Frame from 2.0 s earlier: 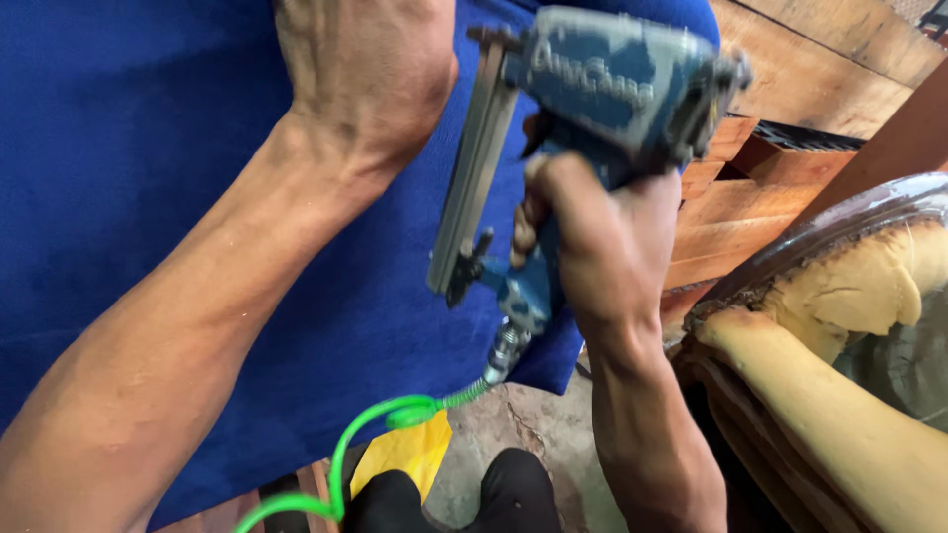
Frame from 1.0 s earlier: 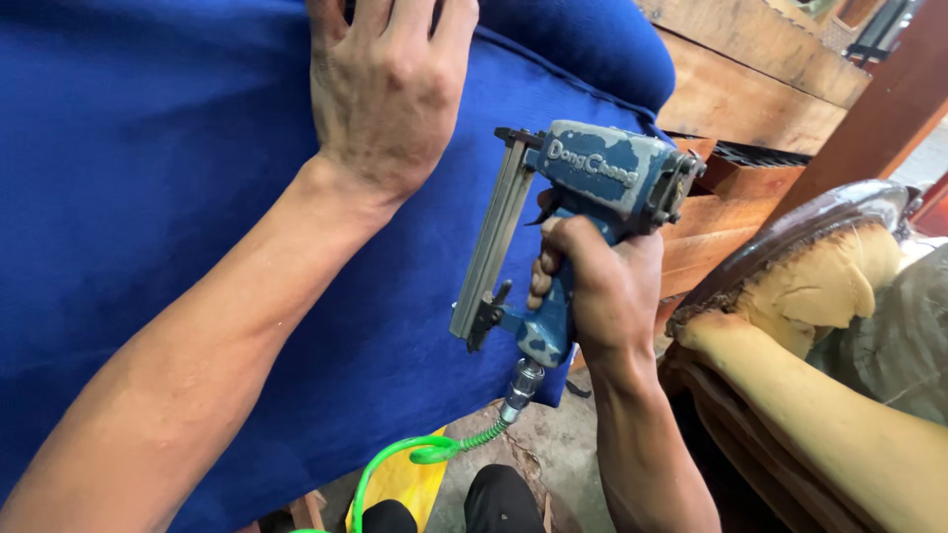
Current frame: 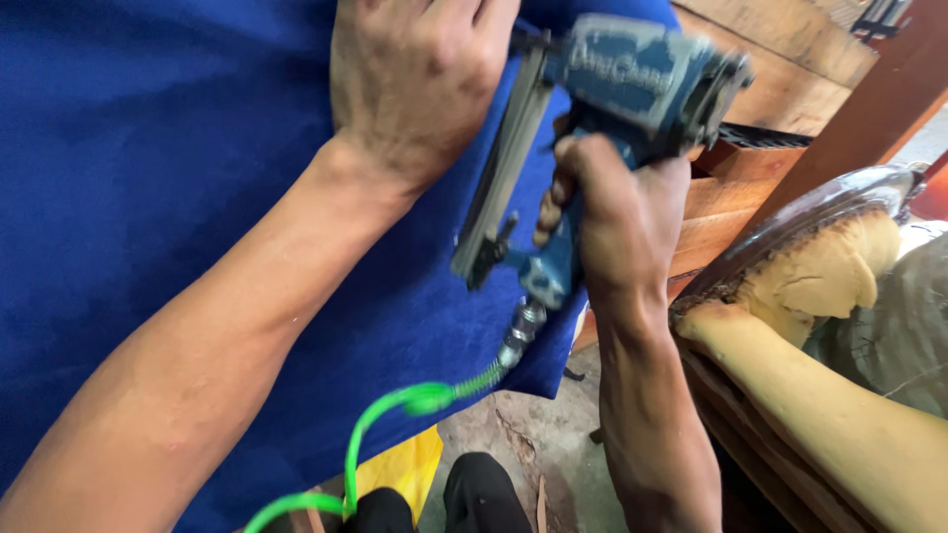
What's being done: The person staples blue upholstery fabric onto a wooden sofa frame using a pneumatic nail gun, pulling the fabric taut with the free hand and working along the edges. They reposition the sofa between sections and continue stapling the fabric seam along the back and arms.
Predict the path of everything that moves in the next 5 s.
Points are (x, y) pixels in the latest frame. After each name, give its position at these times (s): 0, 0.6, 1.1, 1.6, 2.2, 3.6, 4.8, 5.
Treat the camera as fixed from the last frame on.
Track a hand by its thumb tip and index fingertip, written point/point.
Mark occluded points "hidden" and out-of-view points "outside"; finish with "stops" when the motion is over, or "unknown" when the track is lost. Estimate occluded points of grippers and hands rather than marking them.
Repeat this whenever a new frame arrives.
blue pneumatic nail gun with green hose: (600, 126) (624, 94) (661, 324) (585, 508) outside outside stops
blue upholstery fabric: (222, 207) (247, 192) (222, 206) (380, 226) (445, 290) (412, 283) (435, 285) (441, 284)
left hand: (480, 20)/(488, 19) (491, 51)/(481, 51) (484, 80)/(499, 30) (608, 219)/(618, 184) (559, 376)/(583, 360) (544, 370)/(558, 350) (560, 349)/(552, 337) (559, 353)/(553, 339)
right hand: (571, 143)/(562, 161) (592, 100)/(584, 120) (622, 318)/(612, 300) (562, 515)/(560, 504) outside (564, 374)/(576, 364) (555, 365)/(549, 366) (559, 368)/(553, 369)

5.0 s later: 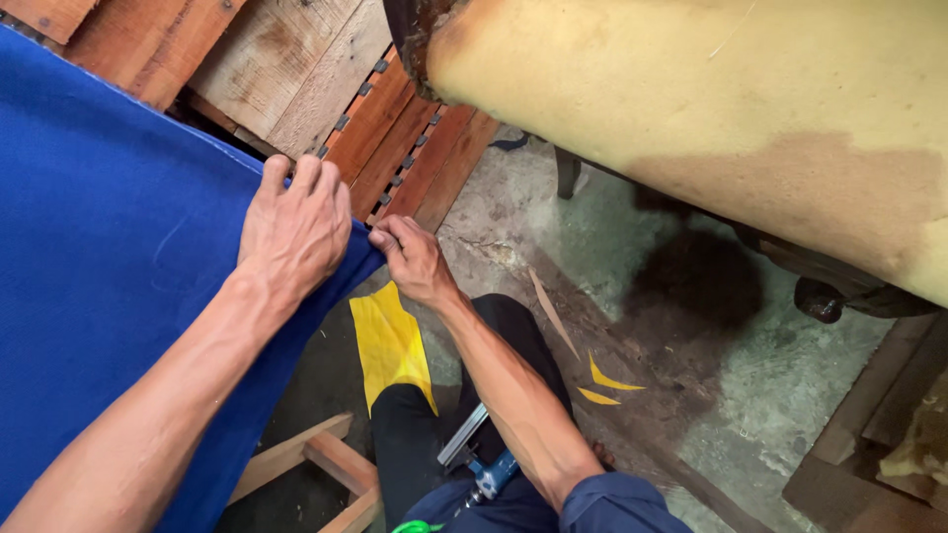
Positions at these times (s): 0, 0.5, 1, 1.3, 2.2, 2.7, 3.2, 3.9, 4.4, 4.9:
blue pneumatic nail gun with green hose: (486, 459) (486, 459) (486, 459) (522, 435) (438, 311) (421, 281) (422, 275) (453, 329) (453, 334) (414, 303)
blue upholstery fabric: (141, 252) (161, 277) (190, 276) (192, 281) (185, 304) (187, 293) (187, 287) (187, 304) (213, 276) (193, 279)
left hand: (341, 209)/(326, 197) (345, 277)/(351, 226) (361, 283)/(366, 228) (368, 279)/(364, 228) (350, 274)/(352, 224) (368, 265)/(365, 219) (388, 267)/(370, 217) (373, 317)/(397, 313) (343, 223)/(361, 219) (352, 239)/(385, 229)
right hand: (363, 222)/(365, 222) (364, 222)/(364, 222) (479, 359)/(493, 360) (516, 461)/(531, 481) (429, 330)/(417, 300) (414, 297)/(394, 273) (415, 293)/(396, 270) (450, 340)/(434, 325) (459, 343)/(442, 323) (435, 306)/(412, 288)

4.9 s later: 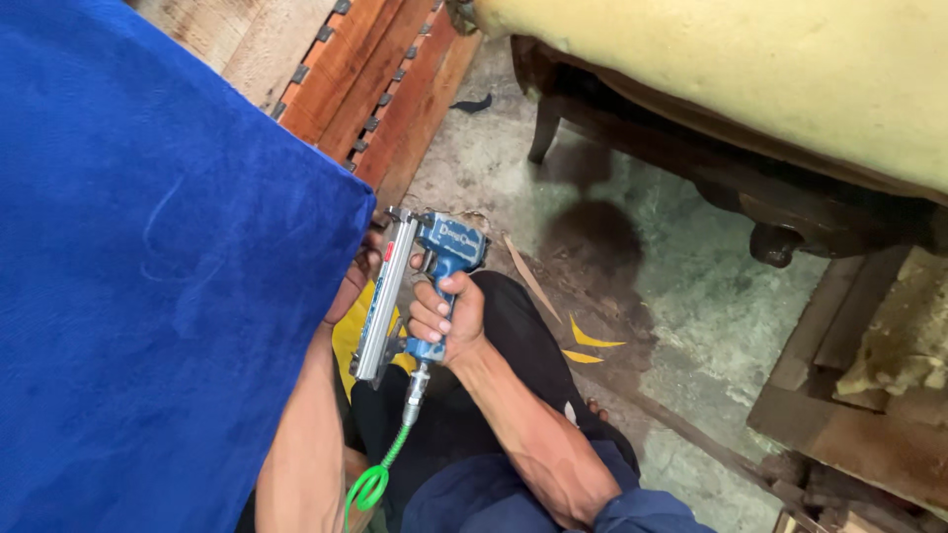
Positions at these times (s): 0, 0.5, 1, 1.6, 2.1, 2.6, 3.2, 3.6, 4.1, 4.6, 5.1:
blue pneumatic nail gun with green hose: (434, 274) (456, 288) (446, 280) (394, 271) (386, 292) (391, 313) (386, 312) (374, 302) (506, 271) (466, 237) (387, 220)
blue upholstery fabric: (156, 266) (172, 255) (175, 249) (169, 260) (64, 305) (64, 305) (64, 305) (64, 305) (125, 386) (115, 344) (73, 363)
left hand: (349, 205)/(384, 192) (327, 200)/(346, 181) (329, 197)/(353, 185) (344, 247)/(362, 247) (307, 407)/(319, 399) (315, 437)/(326, 423) (306, 467)/(316, 450) (320, 443)/(324, 427) (192, 104)/(170, 58) (183, 62)/(162, 54) (167, 86)/(152, 36)
right hand: (445, 276)/(417, 259) (466, 291)/(438, 275) (453, 286)/(423, 269) (398, 269)/(371, 262) (395, 293)/(370, 289) (397, 307)/(372, 301) (392, 304)/(369, 296) (378, 292)/(352, 284) (501, 291)/(474, 272) (461, 261)/(429, 239) (379, 258)/(341, 226)

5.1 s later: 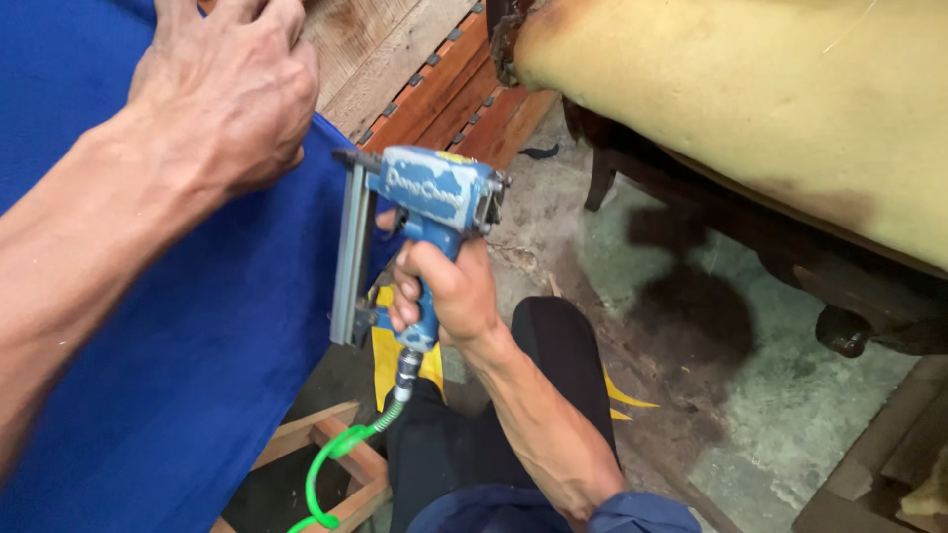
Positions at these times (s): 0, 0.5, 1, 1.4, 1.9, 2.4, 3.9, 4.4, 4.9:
blue pneumatic nail gun with green hose: (418, 222) (386, 203) (371, 190) (462, 305) (457, 302) (452, 277) (433, 240) (421, 250) (417, 249)
blue upholstery fabric: (178, 303) (175, 324) (186, 334) (213, 319) (152, 212) (153, 200) (149, 183) (106, 181) (114, 191)
left hand: (285, 108)/(283, 74) (297, 97)/(296, 71) (307, 99)/(312, 76) (325, 125)/(330, 108) (369, 180)/(364, 174) (371, 174)/(364, 168) (363, 132)/(368, 126) (319, 152)/(331, 148) (346, 144)/(344, 136)
right hand: (409, 255)/(386, 225) (366, 225)/(350, 197) (347, 204)/(340, 187) (446, 307)/(438, 293) (441, 315)/(429, 296) (437, 290)/(425, 272) (420, 249)/(410, 239) (408, 262)/(392, 242) (405, 263)/(389, 240)

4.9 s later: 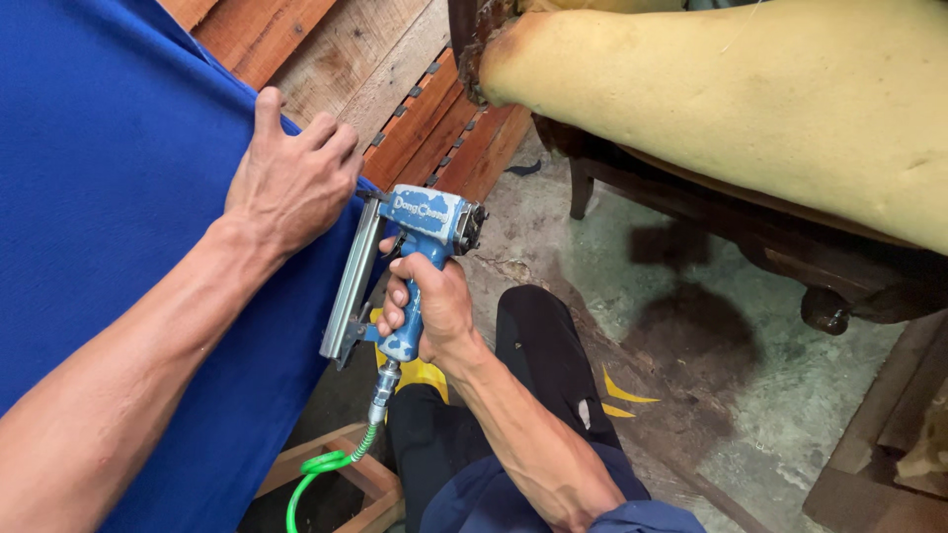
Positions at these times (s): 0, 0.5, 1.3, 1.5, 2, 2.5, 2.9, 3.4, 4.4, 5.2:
blue pneumatic nail gun with green hose: (410, 252) (407, 244) (399, 232) (405, 224) (400, 217) (469, 299) (480, 301) (472, 290) (440, 249) (393, 218)
blue upholstery fabric: (141, 222) (150, 220) (158, 213) (167, 215) (163, 222) (190, 225) (198, 223) (197, 248) (189, 242) (216, 310)
left hand: (342, 164)/(340, 158) (338, 148)/(336, 136) (351, 134)/(348, 135) (353, 133)/(351, 135) (357, 132)/(354, 135) (354, 168)/(348, 170) (374, 204)/(367, 198) (392, 209)/(387, 206) (379, 197)/(377, 195) (282, 124)/(281, 129)
right hand: (400, 264)/(384, 246) (395, 255)/(380, 238) (388, 239)/(376, 224) (391, 230)/(379, 218) (383, 224)/(377, 218) (460, 300)/(446, 292) (472, 310)/(460, 300) (463, 298)/(449, 285) (432, 263)/(421, 253) (379, 234)/(361, 215)

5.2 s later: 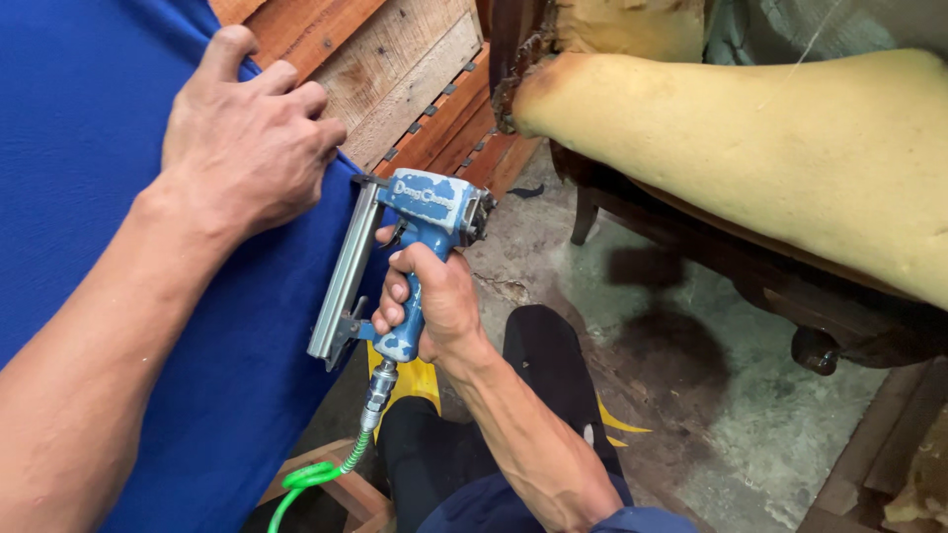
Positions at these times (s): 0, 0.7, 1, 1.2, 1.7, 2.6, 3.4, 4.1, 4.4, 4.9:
blue pneumatic nail gun with green hose: (415, 241) (417, 236) (433, 331) (424, 354) (327, 321) (256, 267) (303, 289) (347, 298) (352, 314) (261, 307)
blue upholstery fabric: (230, 326) (211, 333) (199, 310) (168, 292) outside outside (3, 188) (73, 187) (34, 202) outside
left hand: (313, 142)/(311, 146) (316, 141)/(323, 132) (224, 79)/(217, 67) (188, 73)/(187, 62) (190, 80)/(153, 63) (137, 73)/(127, 89) (121, 78)/(121, 87) (147, 77)/(141, 87) (131, 79)/(116, 92) outside
right hand: (401, 258)/(383, 236) (399, 246)/(386, 234) (422, 340)/(406, 327) (405, 367)/(392, 350) (292, 350)/(286, 323) (191, 289)/(197, 262) (258, 309)/(259, 283) (309, 315)/(306, 295) (317, 341)/(310, 322) (201, 350)/(203, 307)

